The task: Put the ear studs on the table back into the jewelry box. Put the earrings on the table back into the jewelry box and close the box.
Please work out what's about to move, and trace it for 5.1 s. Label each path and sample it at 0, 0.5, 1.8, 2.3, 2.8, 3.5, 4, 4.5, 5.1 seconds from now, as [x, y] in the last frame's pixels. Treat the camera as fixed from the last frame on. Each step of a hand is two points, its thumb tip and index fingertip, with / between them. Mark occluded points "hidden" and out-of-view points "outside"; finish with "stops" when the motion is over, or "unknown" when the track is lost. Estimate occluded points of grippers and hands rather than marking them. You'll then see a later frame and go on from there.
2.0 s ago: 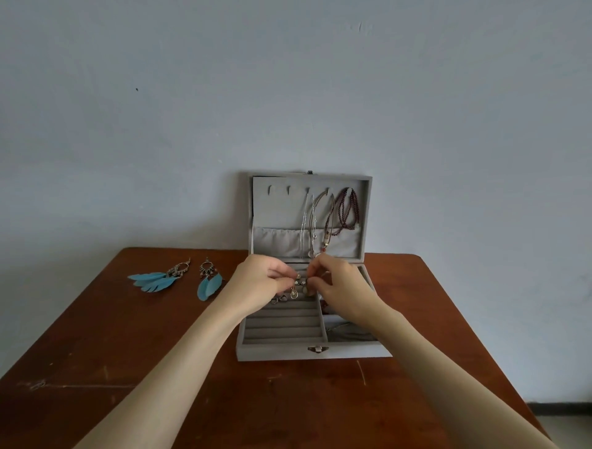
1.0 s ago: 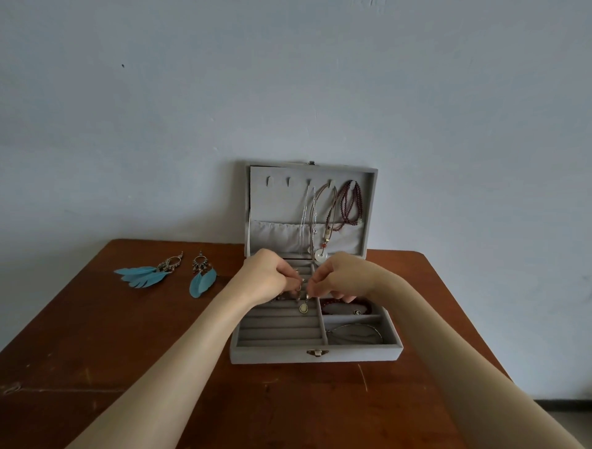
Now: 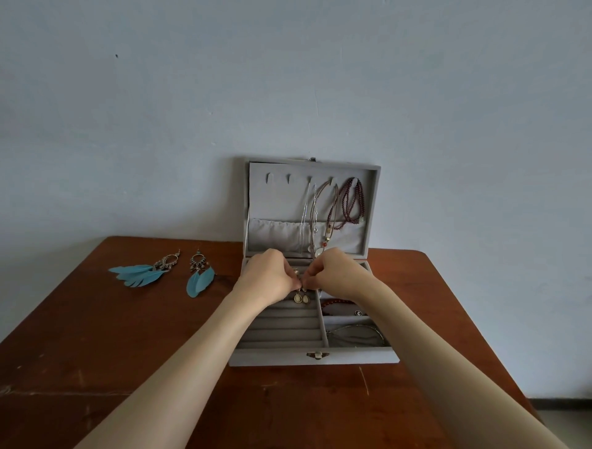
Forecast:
blue feather earring: [143, 272] [143, 272] [143, 272] [143, 272] [154, 271] [169, 268] [345, 374] [508, 389] [485, 355]
blue feather earring: [199, 276] [199, 276] [199, 276] [199, 276] [207, 279] [210, 284] [379, 416] [531, 439] [526, 414]
left hand: [299, 280]/[299, 282] [297, 287]/[301, 273] [261, 281]/[271, 263] [155, 259]/[159, 245] [182, 246]/[173, 249] [179, 225]/[183, 230] [344, 244]/[346, 247] [452, 303]/[459, 305] [457, 298]/[462, 296]
right hand: [304, 280]/[302, 287] [313, 285]/[298, 280] [289, 285]/[289, 270] [196, 265]/[206, 267] [203, 241]/[210, 244] [211, 232]/[206, 239] [336, 328]/[318, 351] [480, 372]/[483, 398] [476, 348]/[480, 370]

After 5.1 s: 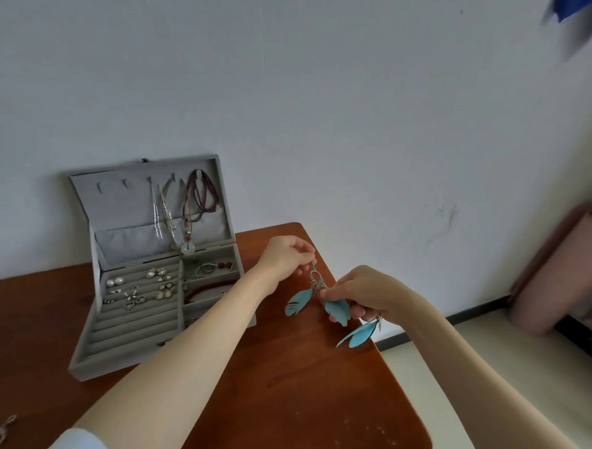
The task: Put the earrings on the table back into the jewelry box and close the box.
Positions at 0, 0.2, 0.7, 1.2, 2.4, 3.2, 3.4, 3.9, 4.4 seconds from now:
blue feather earring: [362, 332] [361, 335] [352, 328] [330, 333] [302, 298] stops
thin silver pendant necklace: [6, 426] [6, 426] [6, 426] [6, 426] [6, 426] [6, 426] [6, 426] outside [175, 343]
left hand: [310, 255]/[314, 253] [309, 258]/[313, 257] [324, 263]/[327, 263] [334, 282]/[339, 278] [290, 261]/[295, 262] [83, 339]/[96, 331] outside/[10, 378] [5, 421]/outside [64, 414]/[59, 423]
right hand: [319, 293]/[328, 309] [317, 291]/[328, 315] [365, 226]/[328, 234] [344, 236]/[321, 241] [300, 286]/[306, 305] [96, 385]/[112, 383] [38, 432]/[48, 416] [31, 430]/[35, 401] [67, 427]/[61, 444]

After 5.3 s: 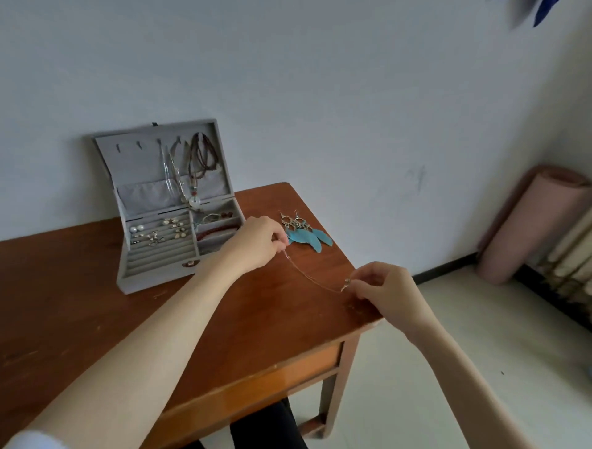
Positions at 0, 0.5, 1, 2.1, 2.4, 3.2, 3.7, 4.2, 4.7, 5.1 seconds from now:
gray jewelry box: [173, 207] [173, 207] [173, 207] [173, 207] [173, 207] [177, 210] [184, 236] stops
thin silver pendant necklace: [311, 277] [319, 281] [328, 289] [345, 281] stops
left hand: [285, 242]/[289, 243] [327, 246]/[332, 246] [321, 261]/[326, 254] [192, 180]/[198, 166] [102, 153]/[87, 143] [97, 148]/[80, 151] [114, 251]/[102, 236] [132, 272]/[120, 253] [189, 246]/[157, 223] [189, 263]/[163, 240]
right hand: [350, 278]/[346, 278] [356, 287]/[350, 293] [351, 286]/[349, 284] [237, 189]/[238, 181] [218, 145]/[232, 137] [208, 126]/[225, 138] [235, 196]/[246, 201] [240, 224]/[248, 229] [241, 225]/[250, 229] [235, 228]/[250, 220]

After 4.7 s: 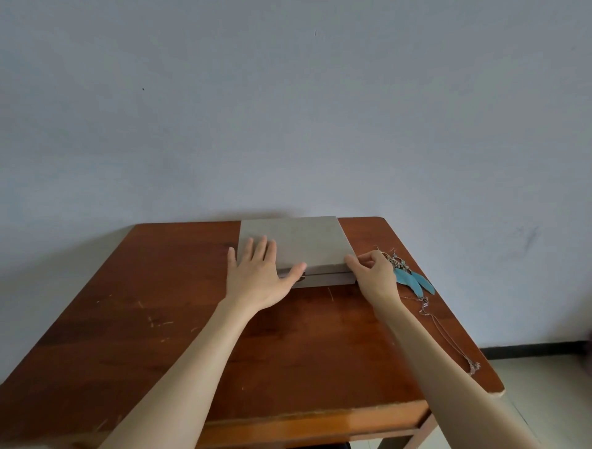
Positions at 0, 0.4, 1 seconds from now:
gray jewelry box: [296, 252] [295, 251] [247, 234]
left hand: [302, 263]/[273, 235] [298, 278]/[274, 251] [244, 255]/[228, 232]
right hand: [348, 254]/[354, 258] [343, 255]/[354, 250] [280, 246]/[298, 233]

